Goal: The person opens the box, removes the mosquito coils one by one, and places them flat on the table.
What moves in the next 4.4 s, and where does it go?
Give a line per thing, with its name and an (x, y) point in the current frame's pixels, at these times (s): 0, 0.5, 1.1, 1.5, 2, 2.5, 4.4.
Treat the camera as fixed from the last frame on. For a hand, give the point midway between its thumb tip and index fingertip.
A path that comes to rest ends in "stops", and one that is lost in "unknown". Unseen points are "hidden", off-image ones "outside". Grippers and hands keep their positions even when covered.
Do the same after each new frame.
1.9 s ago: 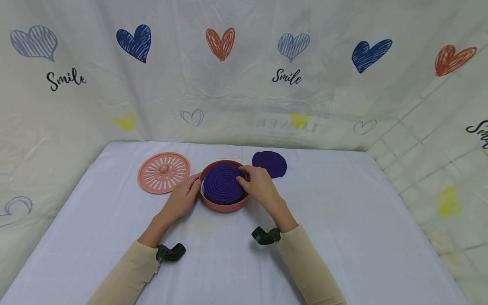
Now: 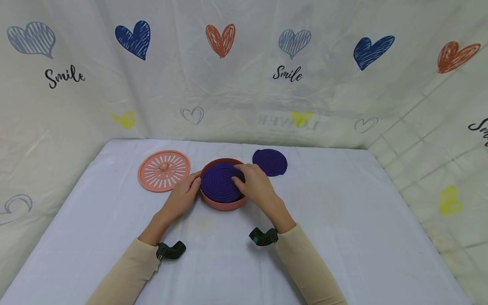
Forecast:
purple mosquito coil: (222, 180) (222, 181) (221, 181) (221, 181) (221, 181) (221, 180) (231, 171)
right hand: (240, 173) (239, 173) (238, 172) (241, 170) (239, 171) (237, 173) (250, 165)

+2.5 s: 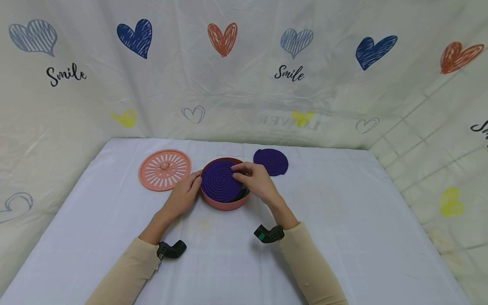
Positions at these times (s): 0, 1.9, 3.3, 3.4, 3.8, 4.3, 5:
purple mosquito coil: (222, 180) (232, 171) (248, 161) (250, 160) (257, 156) (266, 153) (278, 149)
right hand: (238, 173) (251, 165) (268, 156) (270, 155) (277, 153) (287, 151) (299, 148)

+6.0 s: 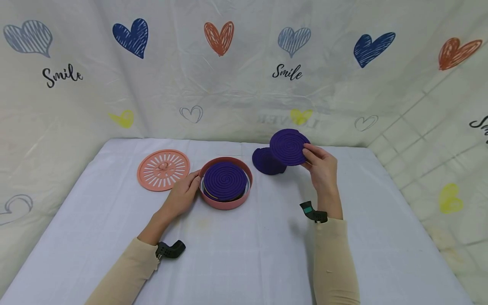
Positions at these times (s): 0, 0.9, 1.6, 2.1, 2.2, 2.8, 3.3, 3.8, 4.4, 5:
purple mosquito coil: (290, 147) (301, 151) (304, 156) (306, 158) (305, 159) stops
right hand: (310, 146) (319, 151) (323, 156) (324, 159) (323, 159) (324, 161) (325, 163) (327, 164) (332, 166) (332, 165)

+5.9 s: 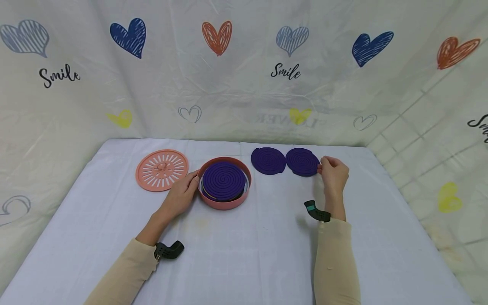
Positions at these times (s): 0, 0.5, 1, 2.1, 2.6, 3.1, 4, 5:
right hand: (331, 157) (329, 152) (329, 149) (322, 144) (314, 144) (308, 145) (292, 146) (277, 149)

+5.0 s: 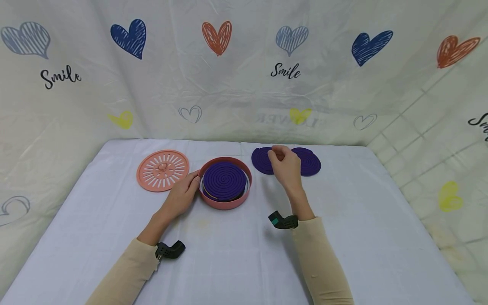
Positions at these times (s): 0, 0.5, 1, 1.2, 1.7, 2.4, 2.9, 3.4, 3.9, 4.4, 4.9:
right hand: (277, 149) (269, 152) (262, 155) (260, 156) (254, 160) (248, 165) (245, 169) (244, 172) (241, 174) (240, 172) (240, 169)

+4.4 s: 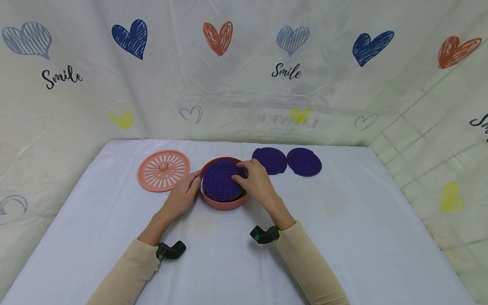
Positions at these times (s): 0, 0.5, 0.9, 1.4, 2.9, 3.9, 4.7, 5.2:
purple mosquito coil: (223, 180) (223, 179) (223, 179) (223, 179) (222, 180) (227, 174) (234, 167) (240, 163)
right hand: (241, 172) (241, 169) (241, 170) (241, 170) (239, 174) (244, 168) (252, 163) (258, 159)

